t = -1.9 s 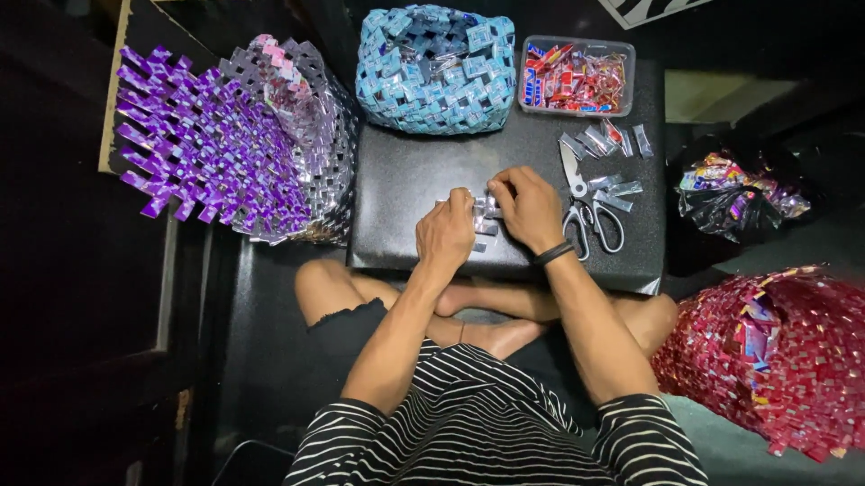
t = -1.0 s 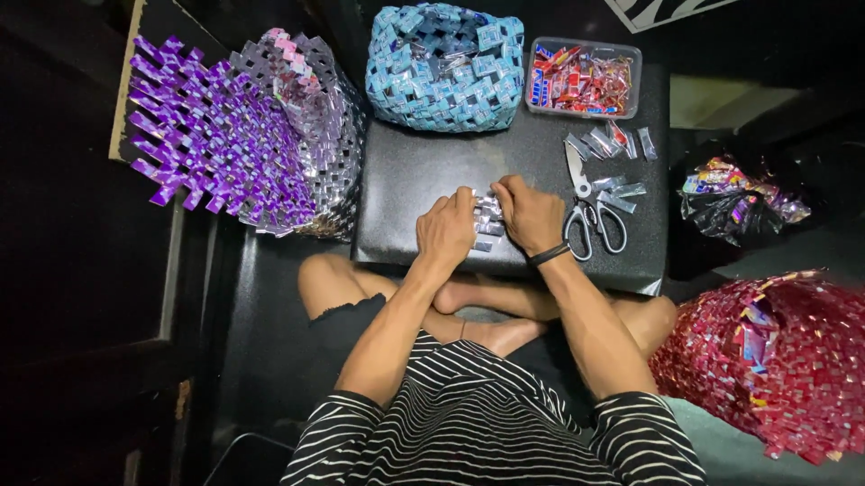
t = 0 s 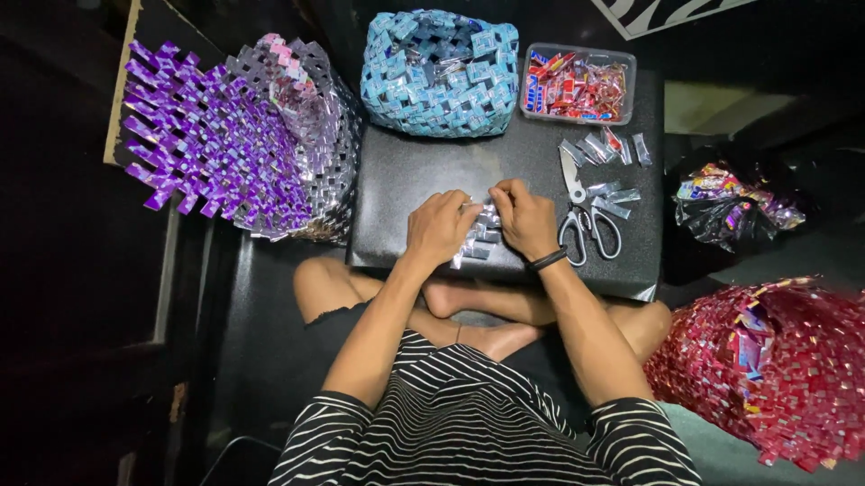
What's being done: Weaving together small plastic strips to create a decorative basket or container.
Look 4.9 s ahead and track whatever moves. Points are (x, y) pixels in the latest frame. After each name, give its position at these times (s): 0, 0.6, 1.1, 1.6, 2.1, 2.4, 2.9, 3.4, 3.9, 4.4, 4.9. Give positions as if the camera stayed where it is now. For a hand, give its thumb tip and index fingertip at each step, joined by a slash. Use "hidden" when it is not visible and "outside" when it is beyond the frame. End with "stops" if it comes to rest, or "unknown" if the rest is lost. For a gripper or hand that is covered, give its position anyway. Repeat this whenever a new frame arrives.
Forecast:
left hand: (479, 205)/(465, 209) (476, 209)/(473, 209) (477, 212)/(477, 215) (475, 211)/(474, 216) (497, 209)/(489, 210) (488, 199)/(481, 205) (486, 195)/(479, 203) (488, 194)/(482, 206) (474, 186)/(475, 189) (475, 188)/(475, 194) (480, 191)/(480, 196)
right hand: (494, 191)/(499, 192) (500, 196)/(500, 198) (497, 193)/(497, 192) (504, 191)/(501, 192) (501, 185)/(497, 190) (502, 204)/(501, 199) (493, 203)/(500, 195) (496, 205)/(510, 177) (493, 196)/(495, 194) (498, 188)/(494, 191) (495, 198)/(497, 186)

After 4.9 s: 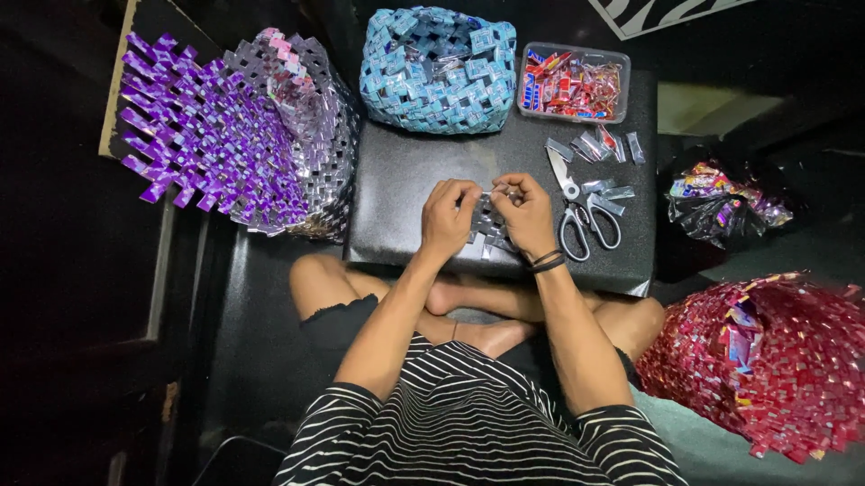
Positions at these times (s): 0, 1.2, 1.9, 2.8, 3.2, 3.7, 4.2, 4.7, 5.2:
small woven silver strip panel: (485, 223) (488, 224) (488, 244) (492, 201) (487, 199) (490, 200) (487, 222) (489, 208) (488, 208)
left hand: (478, 189)/(478, 194) (485, 203)/(481, 200) (484, 219)/(482, 226) (506, 217)/(500, 205) (506, 214)/(501, 202) (502, 211)/(478, 188) (496, 204)/(489, 198) (493, 199)/(475, 176) (471, 194)/(446, 174)
right hand: (492, 197)/(495, 184) (510, 186)/(514, 179) (492, 191)/(492, 200) (522, 172)/(515, 182) (519, 173)/(514, 183) (528, 173)/(522, 182) (518, 176)/(513, 186) (519, 173)/(514, 183) (542, 172)/(533, 183)

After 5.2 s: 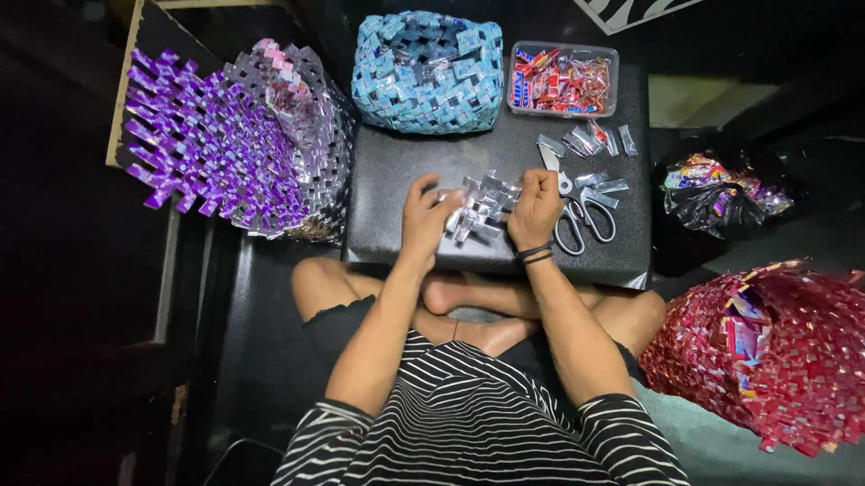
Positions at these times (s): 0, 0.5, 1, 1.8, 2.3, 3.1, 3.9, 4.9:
small woven silver strip panel: (480, 208) (479, 203) (474, 211) (471, 210) (473, 199) (467, 175) (466, 182) (463, 187)
left hand: (463, 194)/(439, 176) (480, 211)/(464, 187) (478, 210)/(472, 200) (448, 186)/(451, 189) (487, 201)/(470, 200) (442, 174)/(405, 158) (483, 209)/(476, 209) (477, 206)/(472, 205)
right hand: (531, 170)/(524, 181) (523, 169)/(519, 180) (517, 170)/(512, 183) (512, 171)/(510, 182) (528, 170)/(521, 180) (495, 188)/(498, 186) (485, 202)/(489, 198) (498, 201)/(494, 201)

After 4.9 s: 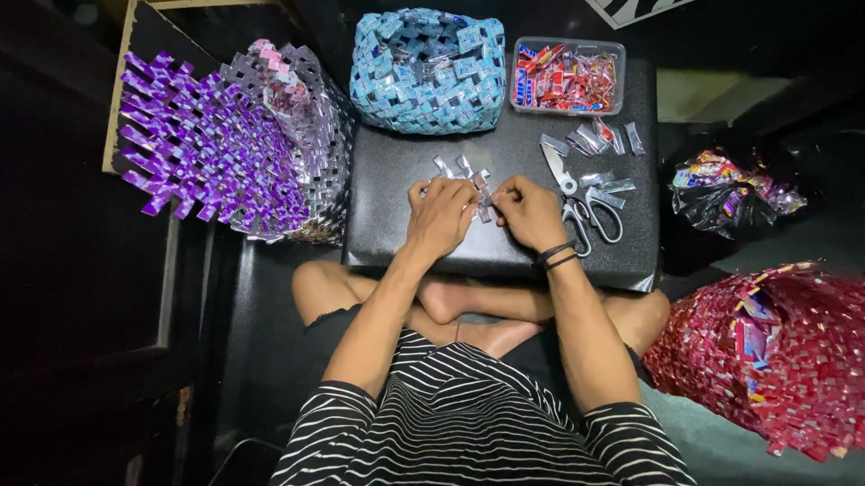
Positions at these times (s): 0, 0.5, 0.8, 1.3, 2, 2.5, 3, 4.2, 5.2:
right hand: (498, 202)/(495, 201) (507, 200)/(505, 204) (506, 197)/(505, 203) (507, 196)/(508, 204) (489, 198)/(487, 185) (488, 190)/(492, 186) (500, 206)/(513, 204) (509, 207)/(511, 201) (631, 200)/(631, 180)

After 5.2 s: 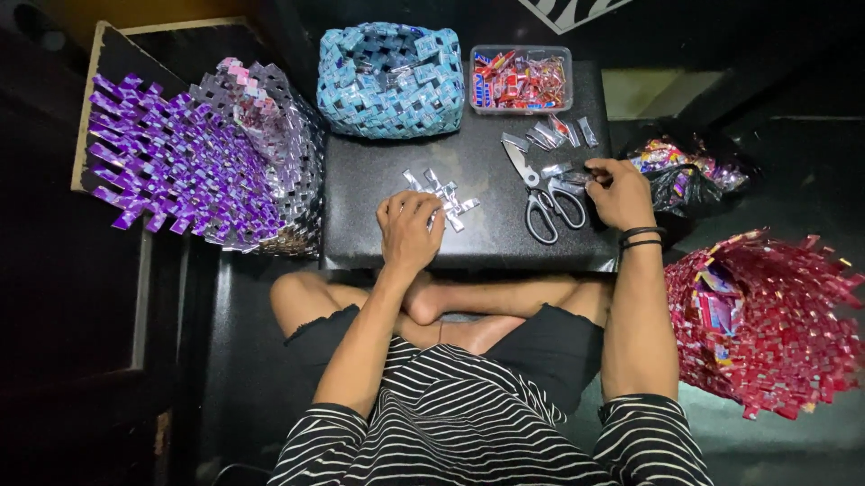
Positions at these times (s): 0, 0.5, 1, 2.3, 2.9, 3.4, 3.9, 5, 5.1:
folded silver plastic strip: (565, 186) (562, 183) (544, 192) (486, 207) (458, 190) (453, 196) (453, 200) stops
left hand: (444, 209)/(441, 206) (445, 210)/(441, 206) (443, 205)/(442, 193) (479, 214)/(471, 189) (441, 221)/(439, 191) (440, 222)/(441, 206) (438, 222)/(443, 211) (445, 214)/(442, 212) (444, 214)/(441, 212)
right hand: (593, 187)/(590, 168) (575, 199)/(582, 191) (559, 196)/(559, 186) (494, 214)/(494, 205) (469, 197)/(468, 191) (466, 200)/(464, 191) (466, 201)/(463, 193) (467, 208)/(464, 199) (464, 210)/(461, 200)

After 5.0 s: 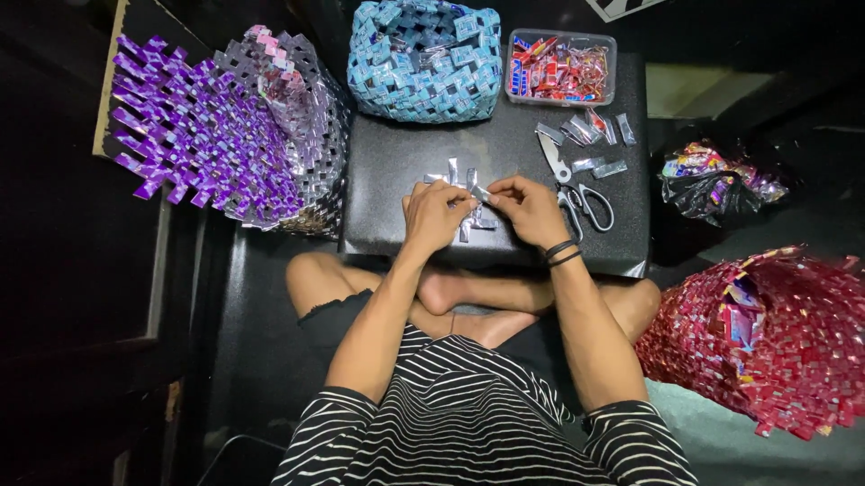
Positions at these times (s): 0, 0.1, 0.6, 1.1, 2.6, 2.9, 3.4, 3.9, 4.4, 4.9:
small woven silver strip panel: (461, 201) (462, 202) (463, 202) (467, 206) (507, 233) (500, 226) (495, 228) (499, 230) (501, 230) (496, 239)
left hand: (471, 206)/(469, 203) (471, 205)/(468, 203) (474, 208)/(473, 201) (478, 200)/(474, 199) (505, 203)/(504, 208) (501, 188)/(505, 188) (498, 194)/(488, 202) (502, 200)/(494, 205) (504, 200)/(497, 204) (505, 209)/(493, 214)
right hand: (494, 201)/(492, 191) (492, 203)/(489, 192) (489, 217)/(488, 203) (487, 208)/(486, 198) (530, 190)/(522, 202) (526, 188)/(523, 194) (514, 201)/(512, 202) (519, 199)/(513, 202) (522, 200)/(517, 200) (512, 208)/(514, 205)

